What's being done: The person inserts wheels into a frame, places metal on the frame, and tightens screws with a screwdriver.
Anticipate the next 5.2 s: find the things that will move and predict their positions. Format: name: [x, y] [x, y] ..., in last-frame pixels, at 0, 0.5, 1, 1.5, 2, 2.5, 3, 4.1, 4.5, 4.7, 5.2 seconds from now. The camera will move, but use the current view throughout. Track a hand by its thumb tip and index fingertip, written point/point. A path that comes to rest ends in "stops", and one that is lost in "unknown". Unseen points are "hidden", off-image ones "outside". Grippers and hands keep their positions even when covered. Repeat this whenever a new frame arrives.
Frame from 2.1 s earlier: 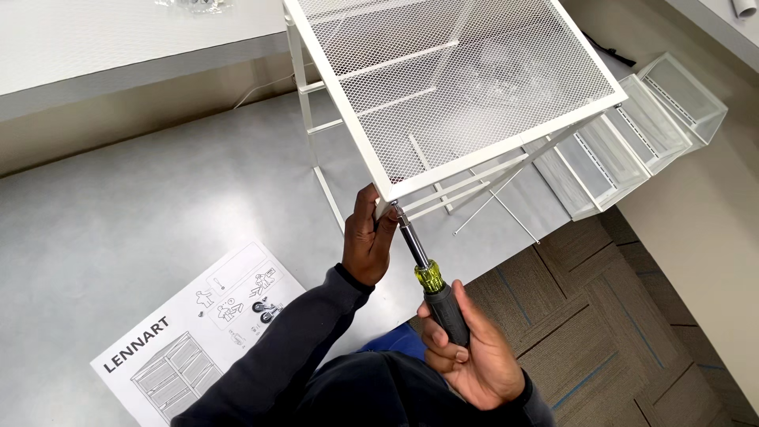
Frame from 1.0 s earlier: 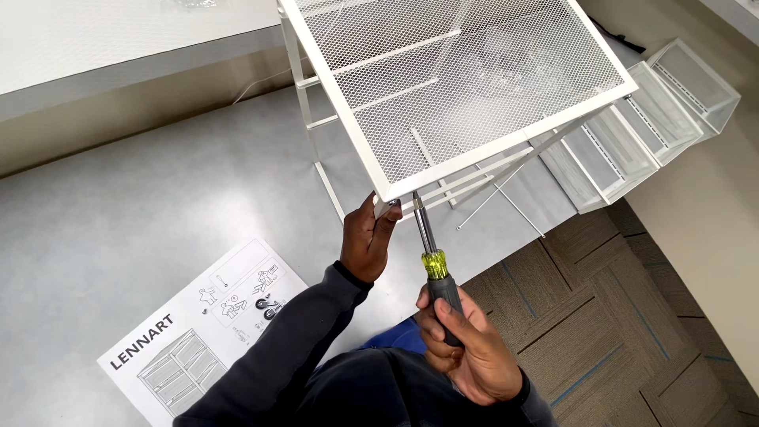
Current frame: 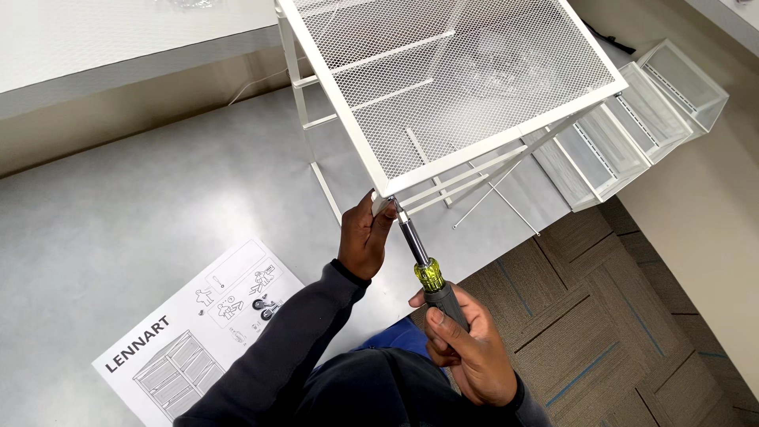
yellow-green and black screwdriver: [431, 276] [427, 276] [434, 277] [434, 274] [433, 271] [435, 273] [431, 275] [430, 277] [428, 274] [428, 274] [413, 280]
left hand: [391, 206]/[398, 212] [387, 207]/[396, 213] [392, 207]/[396, 215] [392, 208]/[396, 216] [390, 208]/[396, 213] [391, 210]/[393, 220] [387, 209]/[386, 226] [383, 210]/[391, 210] [383, 210]/[391, 213] [383, 209]/[391, 214] [381, 219]/[390, 212]
right hand: [429, 310]/[414, 303] [424, 310]/[412, 301] [432, 313]/[420, 299] [431, 310]/[418, 298] [431, 307]/[418, 295] [433, 308]/[421, 294] [429, 308]/[419, 297] [472, 292]/[429, 317] [457, 300]/[419, 300] [465, 290]/[421, 306] [426, 312]/[406, 306]

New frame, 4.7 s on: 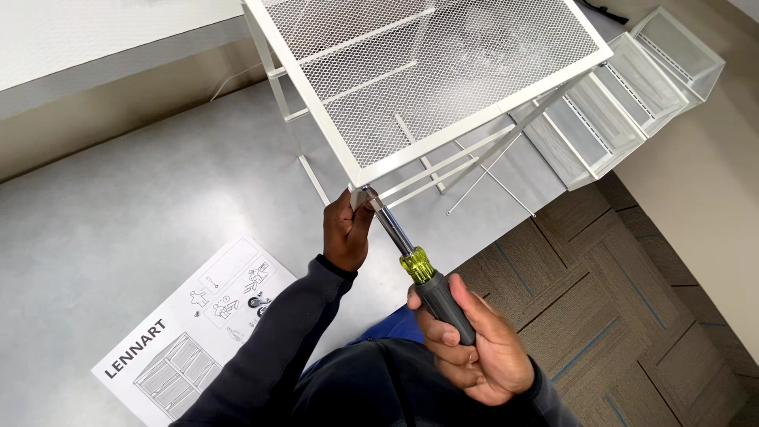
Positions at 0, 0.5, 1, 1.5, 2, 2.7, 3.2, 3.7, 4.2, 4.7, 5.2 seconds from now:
yellow-green and black screwdriver: [417, 266] [402, 273] [362, 299] [391, 292] [515, 207] [628, 49] [630, 11] [631, 6] [624, 11] [672, 72] [422, 206]
white metal frame with mesh top: [423, 87] [425, 87] [425, 89] [425, 89] [425, 84] [396, 60] [403, 48] [405, 46] [403, 43] [409, 46] [409, 46]
left hand: [369, 201]/[378, 206] [366, 213]/[377, 204] [305, 255]/[341, 250] [333, 248]/[354, 241] [334, 199]/[331, 175] [333, 142]/[298, 114] [320, 128]/[275, 120] [310, 127]/[269, 119] [311, 121]/[275, 107] [335, 156]/[272, 138] [419, 225]/[395, 202]
right hand: [455, 280]/[412, 299] [417, 305]/[396, 299] [377, 323]/[375, 301] [388, 314]/[390, 298] [477, 228]/[481, 230] [589, 63]/[580, 61] [589, 33]/[579, 39] [593, 29]/[580, 31] [586, 31]/[574, 32] [637, 73]/[627, 75] [418, 220]/[391, 229]

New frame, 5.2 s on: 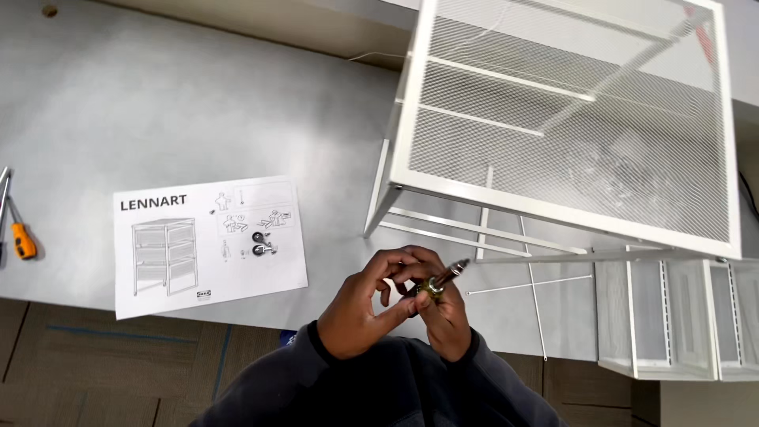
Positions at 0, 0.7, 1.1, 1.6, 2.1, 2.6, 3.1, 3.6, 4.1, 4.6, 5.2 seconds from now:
yellow-green and black screwdriver: [434, 286] [329, 257] [314, 249] [302, 242] stops
white metal frame with mesh top: [546, 140] [546, 140] [546, 140] [546, 140] [546, 140] [532, 133] [532, 135] [558, 153] [563, 224] [569, 228] [523, 218]
left hand: [421, 298]/[417, 260] [334, 269]/[330, 245] [319, 255]/[312, 240] [306, 250]/[300, 236] [308, 253]/[298, 239] [307, 256]/[300, 236] [310, 254]/[304, 236] [351, 233]/[343, 203] [378, 217]/[359, 228] [374, 231]/[351, 249] [380, 244]/[367, 277]
right hand: [424, 293]/[397, 278] [357, 280]/[355, 264] [380, 270]/[376, 258] [413, 257]/[411, 246] [416, 256]/[418, 246] [376, 228]/[391, 199] [422, 231]/[399, 236] [613, 274]/[544, 279] outside/[701, 382] outside [620, 312]/[667, 280]

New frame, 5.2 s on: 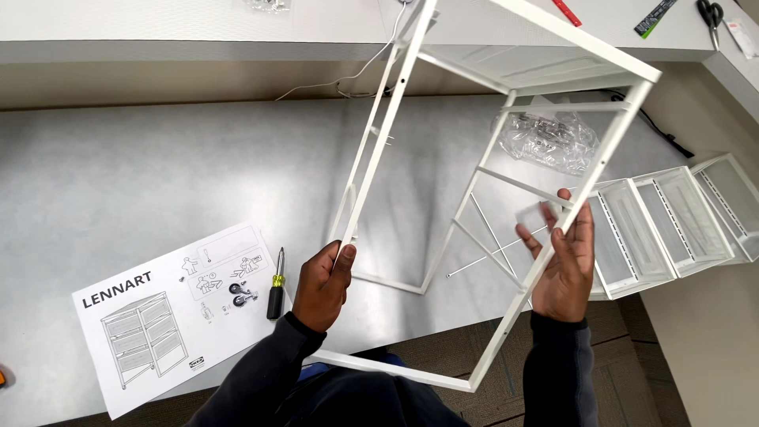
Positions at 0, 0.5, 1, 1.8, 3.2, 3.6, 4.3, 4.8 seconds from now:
white metal frame with mesh top: [460, 184] [422, 203] [403, 209] [402, 185] [417, 207] [411, 229] stops
small black caster wheel: [242, 300] [242, 300] [242, 300] [242, 300] [244, 299] [308, 341] [353, 379] [356, 356]
left hand: [349, 245]/[348, 279] [335, 239]/[339, 265] [335, 227]/[334, 252] [294, 249]/[295, 253] [256, 308]/[250, 308] [305, 336]/[302, 336] [355, 369]/[353, 359] [351, 367]/[347, 330]
right hand: [557, 233]/[584, 197] [506, 236]/[521, 203] [487, 207]/[487, 190] [494, 194]/[492, 189] [482, 268]/[470, 276] [439, 329]/[449, 316] [355, 380]/[346, 365] [356, 354]/[351, 347]

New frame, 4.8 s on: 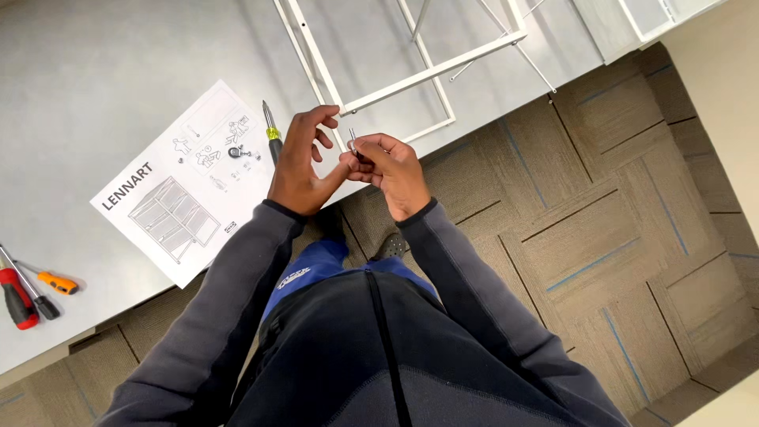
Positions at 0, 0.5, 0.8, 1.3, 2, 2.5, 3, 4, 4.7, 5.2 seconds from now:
white metal frame with mesh top: [389, 26] [396, 23] [396, 23] [394, 17] [391, 13] [390, 11] [387, 5] [374, 1] stops
small black caster wheel: [355, 147] [350, 131] [347, 123] [350, 120] [348, 119] [346, 121] [344, 122] [351, 126] stops
small black caster wheel: [236, 153] [236, 153] [236, 153] [236, 153] [236, 153] [236, 153] [236, 153] [241, 153] [240, 157] [222, 142]
left hand: [351, 154]/[332, 112] [358, 149]/[347, 91] [352, 142]/[350, 98] [358, 139]/[350, 100] [353, 139]/[351, 101] [355, 135]/[355, 101] [361, 135]/[357, 101] [254, 167]/[244, 146] [250, 162]/[240, 154] [231, 145]/[224, 140]
right hand: [355, 146]/[349, 145] [347, 125]/[346, 128] [344, 114]/[345, 123] [350, 114]/[344, 122] [348, 123]/[344, 123] [349, 123]/[352, 90] [348, 126]/[351, 96] [372, 176]/[365, 171] [352, 158]/[348, 158] [350, 149]/[346, 148]

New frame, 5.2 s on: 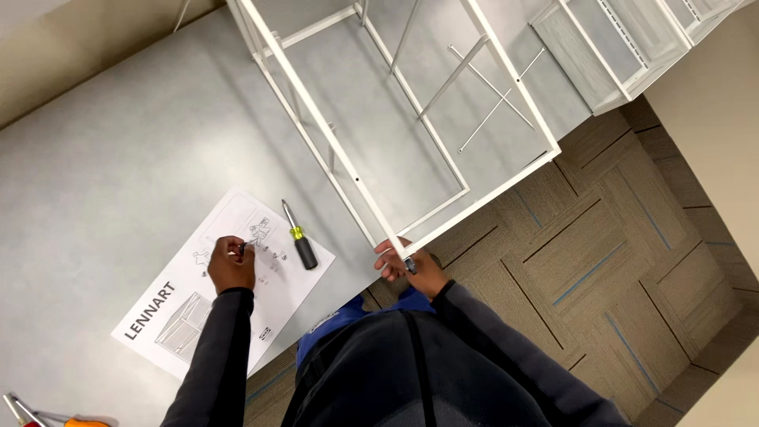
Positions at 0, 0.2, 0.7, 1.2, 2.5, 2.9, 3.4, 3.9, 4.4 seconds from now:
small black caster wheel: [243, 248] [256, 234] [400, 205] [570, 215] [601, 173] [611, 173] [608, 171] [595, 171] [597, 164]
left hand: [250, 246]/[242, 243] [260, 236]/[252, 232] [389, 200]/[375, 203] [537, 213]/[538, 205] [555, 179]/[539, 142] [558, 181]/[540, 145] [558, 178]/[540, 146] [562, 178]/[543, 147] [556, 176]/[538, 146]
right hand: [386, 251]/[379, 246] [395, 270]/[392, 270] [497, 261]/[483, 271] [540, 216]/[509, 210] [561, 157]/[544, 160] [568, 158]/[549, 162] [564, 155]/[548, 160] [556, 156]/[537, 161] [558, 159]/[543, 163]

